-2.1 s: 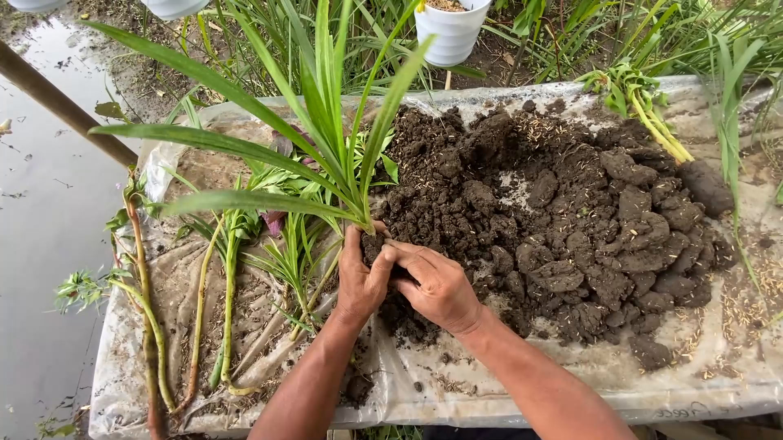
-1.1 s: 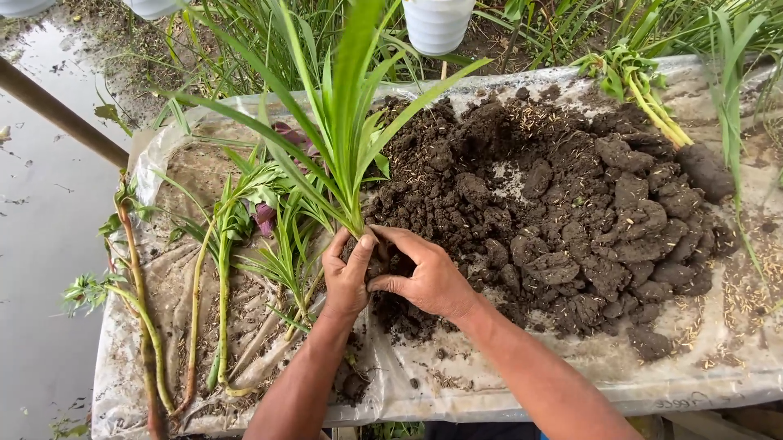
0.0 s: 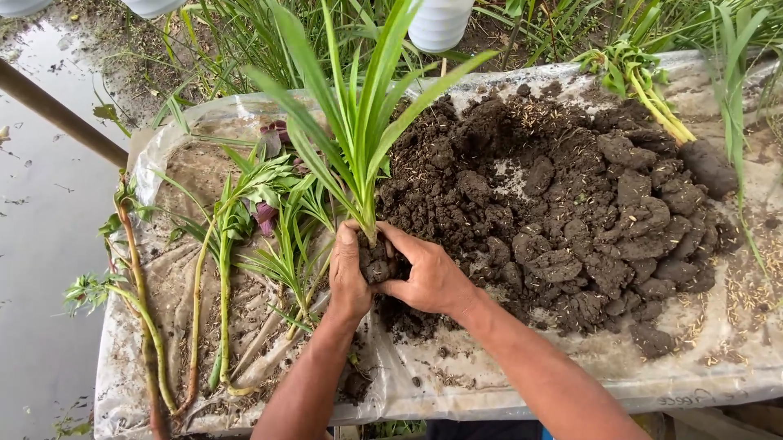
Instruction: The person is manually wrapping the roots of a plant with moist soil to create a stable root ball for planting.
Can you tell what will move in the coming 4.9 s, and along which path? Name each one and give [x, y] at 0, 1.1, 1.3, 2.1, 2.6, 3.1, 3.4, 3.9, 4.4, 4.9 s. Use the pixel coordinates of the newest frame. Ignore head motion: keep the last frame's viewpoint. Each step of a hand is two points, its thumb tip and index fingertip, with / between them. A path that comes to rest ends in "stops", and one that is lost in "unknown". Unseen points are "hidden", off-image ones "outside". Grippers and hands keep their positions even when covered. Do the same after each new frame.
long-leaved green plant with soil root ball: [361, 189] [371, 195] [385, 205] [375, 199] [369, 191] [363, 183] [347, 190] [316, 204] [338, 193] [336, 204]
left hand: [341, 230]/[372, 236] [358, 244]/[374, 241] [361, 240]/[379, 243] [333, 248]/[372, 218] [353, 236]/[371, 211] [373, 233]/[384, 199] [349, 231]/[379, 204] [345, 232]/[370, 248] [319, 240]/[371, 219] [329, 228]/[367, 245]
right hand: [368, 291]/[374, 224] [371, 271]/[378, 230] [374, 259]/[381, 227] [375, 263]/[371, 234] [375, 270]/[380, 226] [374, 268]/[371, 233] [364, 279]/[371, 234] [364, 291]/[370, 245] [363, 275]/[368, 242] [366, 279]/[367, 235]

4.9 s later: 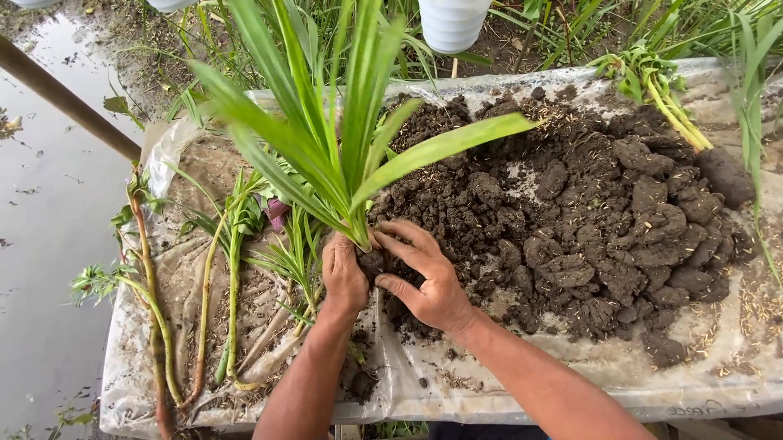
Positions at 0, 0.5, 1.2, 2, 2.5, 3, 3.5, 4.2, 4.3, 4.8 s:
long-leaved green plant with soil root ball: [347, 202] [389, 213] [349, 193] [344, 184] [342, 185] [350, 185] [360, 197] [370, 206] [370, 206] [387, 209]
left hand: [339, 226]/[376, 244] [359, 229]/[353, 191] [335, 231]/[361, 207] [350, 227]/[366, 216] [348, 227]/[364, 218] [352, 229]/[371, 220] [345, 230]/[378, 212] [345, 233]/[368, 208] [345, 229]/[368, 206] [360, 232]/[385, 215]
right hand: [376, 278]/[378, 234] [378, 262]/[379, 232] [422, 252]/[419, 242] [428, 239]/[422, 222] [430, 244]/[438, 208] [439, 281]/[438, 272] [388, 244]/[388, 228] [387, 247]/[385, 237] stops

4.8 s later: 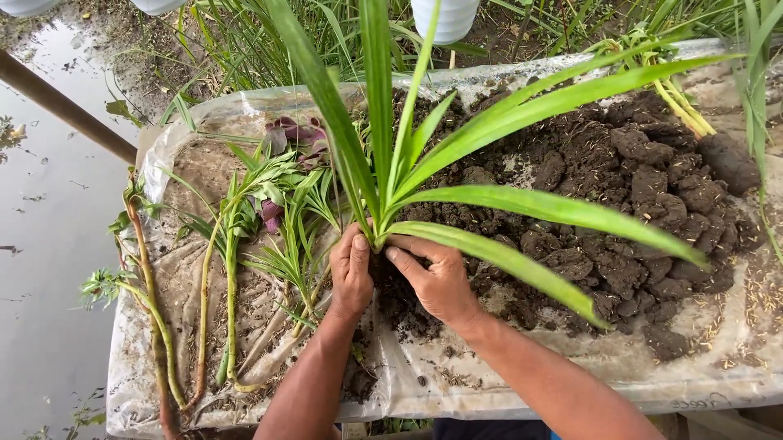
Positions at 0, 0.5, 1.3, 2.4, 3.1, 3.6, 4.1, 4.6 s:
long-leaved green plant with soil root ball: [380, 208] [375, 208] [379, 208] [375, 213] [366, 197] [374, 200] [377, 206] [382, 205]
left hand: [354, 232]/[380, 213] [351, 234]/[373, 224] [346, 237]/[375, 239] [351, 237]/[371, 239] [387, 242]/[390, 232] [384, 243]/[395, 246] [350, 241]/[373, 234] [358, 234]/[358, 184]
right hand: [384, 247]/[378, 235] [388, 249]/[382, 236] [390, 248]/[386, 235] [383, 268]/[373, 244] [386, 245]/[388, 235] [385, 262]/[390, 231] [382, 265]/[377, 248] [374, 268]/[382, 245]

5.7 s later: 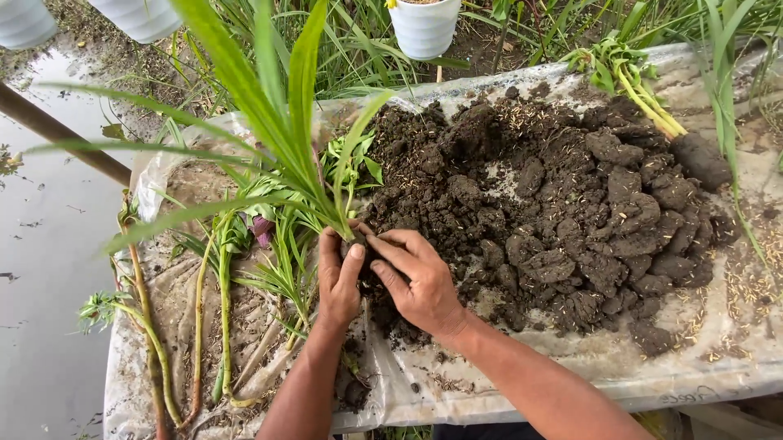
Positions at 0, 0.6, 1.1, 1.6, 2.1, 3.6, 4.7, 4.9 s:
long-leaved green plant with soil root ball: [324, 198] [362, 207] [366, 207] [353, 216] [356, 214] [333, 209] [347, 219] [354, 219]
left hand: [357, 246]/[355, 220] [359, 260]/[358, 246] [363, 260]/[363, 244] [345, 259]/[359, 242] [351, 256]/[365, 238] [360, 249]/[360, 254] [378, 277]/[325, 226] [374, 278]/[330, 220]
right hand: [375, 263]/[369, 237] [376, 262]/[368, 243] [383, 254]/[375, 245] [373, 271]/[366, 255] [374, 257]/[373, 241] [353, 291]/[359, 250] [366, 243]/[369, 277] [377, 235]/[365, 270]

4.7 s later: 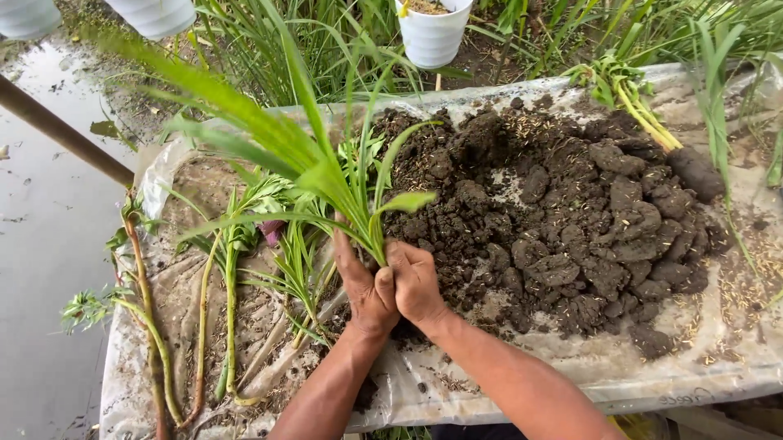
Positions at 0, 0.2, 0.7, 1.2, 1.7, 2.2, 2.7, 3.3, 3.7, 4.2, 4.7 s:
long-leaved green plant with soil root ball: [358, 218] [366, 218] [375, 190] [322, 189] [283, 299] [265, 348] [253, 347] [243, 342] [243, 346] [279, 353] [292, 380]
small clump of moist soil: hidden hidden hidden hidden hidden hidden hidden hidden [432, 258] [351, 419] outside
left hand: [389, 275]/[336, 224] [385, 276]/[342, 218] [372, 243]/[360, 206] [318, 235]/[333, 227] [293, 359]/[307, 345] [275, 413]/[305, 388] [292, 388]/[291, 372] [268, 384]/[283, 376] [267, 392]/[283, 382] [275, 402]/[321, 375] [338, 427]/[333, 380]
right hand: [376, 243]/[378, 276] [387, 235]/[374, 269] [392, 253]/[369, 210] [444, 303]/[441, 275] [472, 319]/[471, 303] [476, 311]/[476, 299] [468, 321]/[463, 307] [433, 296]/[419, 278] [425, 276]/[428, 262] [363, 437]/[353, 408] outside

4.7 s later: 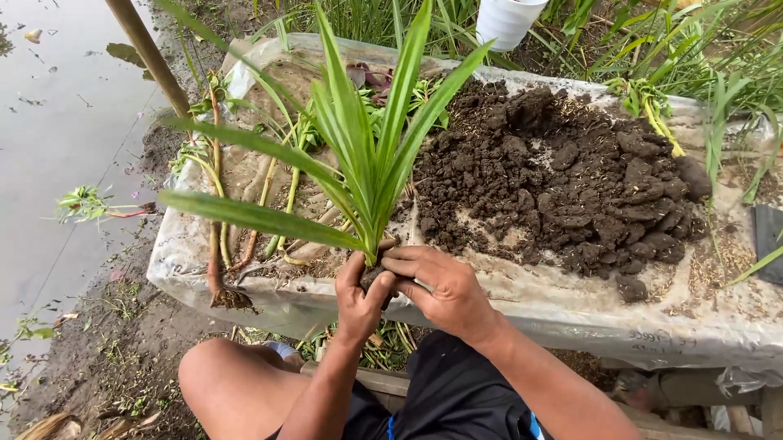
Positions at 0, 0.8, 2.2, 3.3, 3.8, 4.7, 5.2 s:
long-leaved green plant with soil root ball: [368, 220] [376, 223] [394, 243] [382, 237] [365, 221] [380, 154] [368, 155]
left hand: [390, 271]/[387, 243] [366, 268]/[394, 244] [389, 281]/[416, 286] [378, 292]/[397, 259] [369, 271]/[380, 254] [382, 211]/[373, 181] [406, 208]/[398, 170]
right hand: [391, 282]/[383, 261] [395, 284]/[400, 255] [393, 318]/[390, 280] [401, 275]/[378, 270] [393, 286]/[392, 250] [392, 210]/[388, 182] [407, 224]/[398, 184]

